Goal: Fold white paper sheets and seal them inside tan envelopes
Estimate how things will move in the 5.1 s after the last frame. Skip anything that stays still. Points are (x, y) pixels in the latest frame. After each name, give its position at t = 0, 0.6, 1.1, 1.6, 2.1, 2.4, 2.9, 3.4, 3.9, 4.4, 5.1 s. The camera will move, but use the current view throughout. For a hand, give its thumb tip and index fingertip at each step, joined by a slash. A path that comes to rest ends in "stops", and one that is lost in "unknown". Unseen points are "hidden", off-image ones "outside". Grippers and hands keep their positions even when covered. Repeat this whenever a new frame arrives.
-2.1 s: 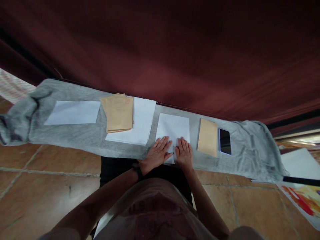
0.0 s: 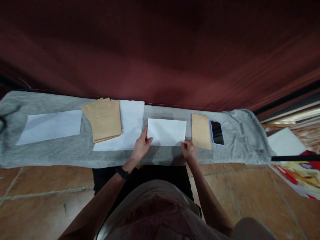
left hand: (152, 138)/(148, 128) (152, 140)/(152, 130) (151, 140)/(153, 130) (164, 142)/(166, 130) (162, 138)/(164, 127) (161, 136)/(162, 127) (161, 135)/(157, 126) (160, 135)/(155, 126) (162, 152)/(165, 141) (161, 152)/(155, 140) (163, 145)/(165, 134)
right hand: (183, 143)/(182, 146) (183, 146)/(181, 145) (183, 143)/(184, 134) (162, 136)/(160, 129) (163, 133)/(162, 126) (163, 132)/(164, 126) (170, 134)/(174, 126) (176, 137)/(181, 130) (163, 151)/(165, 140) (172, 150)/(177, 139) (165, 142)/(165, 134)

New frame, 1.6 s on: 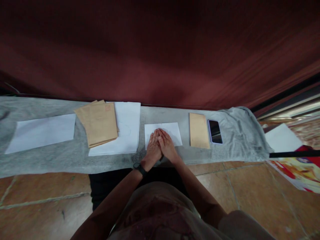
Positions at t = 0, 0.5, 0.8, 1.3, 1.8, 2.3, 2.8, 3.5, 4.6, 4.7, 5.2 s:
left hand: (162, 144)/(163, 131) (160, 140)/(162, 128) (159, 138)/(159, 128) (159, 136)/(154, 127) (158, 137)/(152, 127) (160, 154)/(163, 142) (159, 154)/(153, 142) (161, 146)/(163, 135) (161, 139)/(161, 128) (161, 139)/(162, 128) (160, 135)/(160, 126)
right hand: (160, 138)/(157, 130) (160, 134)/(160, 127) (161, 133)/(162, 127) (168, 135)/(172, 126) (175, 138)/(179, 131) (161, 153)/(163, 142) (171, 151)/(175, 140) (163, 143)/(163, 135) (164, 137)/(164, 130) (162, 136)/(162, 129) (162, 133)/(162, 126)

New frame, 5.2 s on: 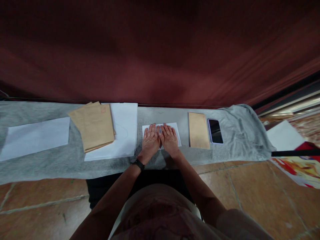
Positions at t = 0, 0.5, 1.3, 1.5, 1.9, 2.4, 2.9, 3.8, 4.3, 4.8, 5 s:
left hand: (158, 137)/(158, 127) (158, 135)/(154, 125) (155, 138)/(149, 128) (159, 145)/(157, 135) (160, 149)/(159, 137) (159, 149)/(156, 137) (155, 149)/(152, 138) (156, 158)/(154, 146) (159, 142)/(159, 132) (151, 139)/(146, 130) (149, 137)/(146, 131)
right hand: (160, 135)/(161, 127) (164, 132)/(166, 124) (172, 136)/(177, 127) (165, 142)/(166, 133) (162, 144)/(164, 135) (166, 143)/(168, 134) (175, 144)/(177, 135) (174, 154)/(176, 144) (161, 139)/(160, 131) (163, 132)/(166, 124) (164, 132)/(166, 125)

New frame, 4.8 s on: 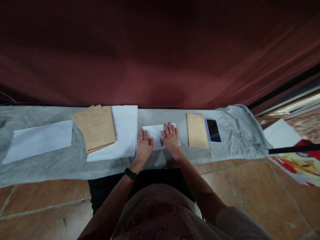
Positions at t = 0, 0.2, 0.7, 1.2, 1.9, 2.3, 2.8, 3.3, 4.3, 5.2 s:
white paper sheet: (161, 136) (161, 136) (162, 136) (165, 121) (160, 135) stops
left hand: (151, 139)/(146, 131) (149, 137)/(146, 131) (150, 139)/(148, 136) (150, 137)/(148, 133) (148, 140)/(142, 126) (148, 140)/(143, 125) (163, 147)/(159, 137) (161, 149)/(153, 138) (158, 138)/(159, 129) (155, 135)/(149, 126)
right hand: (163, 132)/(165, 125) (163, 133)/(165, 125) (157, 151)/(157, 137) (176, 129)/(167, 124) (179, 143)/(180, 139) (174, 145)/(172, 137) (162, 148)/(160, 138) (166, 145)/(168, 136) (160, 137)/(160, 130) (165, 134)/(170, 127)

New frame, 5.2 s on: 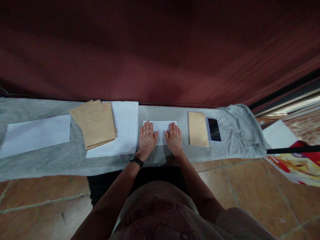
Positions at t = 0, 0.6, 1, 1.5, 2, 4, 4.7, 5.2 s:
white paper sheet: (161, 133) (161, 133) (161, 133) (161, 133) (161, 133) (160, 133) (152, 133) (152, 133)
left hand: (156, 133)/(150, 123) (156, 133)/(150, 124) (157, 132)/(153, 123) (158, 130)/(159, 122) (157, 131)/(152, 122) (156, 145)/(153, 135) (141, 141)/(143, 133) (148, 143)/(149, 134)
right hand: (166, 132)/(171, 125) (161, 131)/(162, 124) (161, 129)/(162, 122) (162, 129)/(162, 122) (163, 129)/(165, 122) (173, 138)/(170, 136) (154, 152)/(154, 139) (156, 145)/(155, 137)

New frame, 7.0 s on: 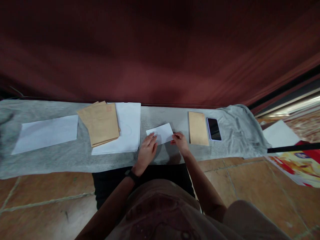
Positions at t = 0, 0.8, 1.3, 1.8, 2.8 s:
left hand: (156, 144)/(158, 137) (160, 144)/(161, 132) (159, 140)/(156, 130) (159, 141)/(153, 131) (162, 151)/(164, 140)
right hand: (172, 135)/(171, 137) (160, 139)/(157, 132) (161, 137)/(163, 129) (165, 137)/(169, 128) (161, 148)/(161, 138)

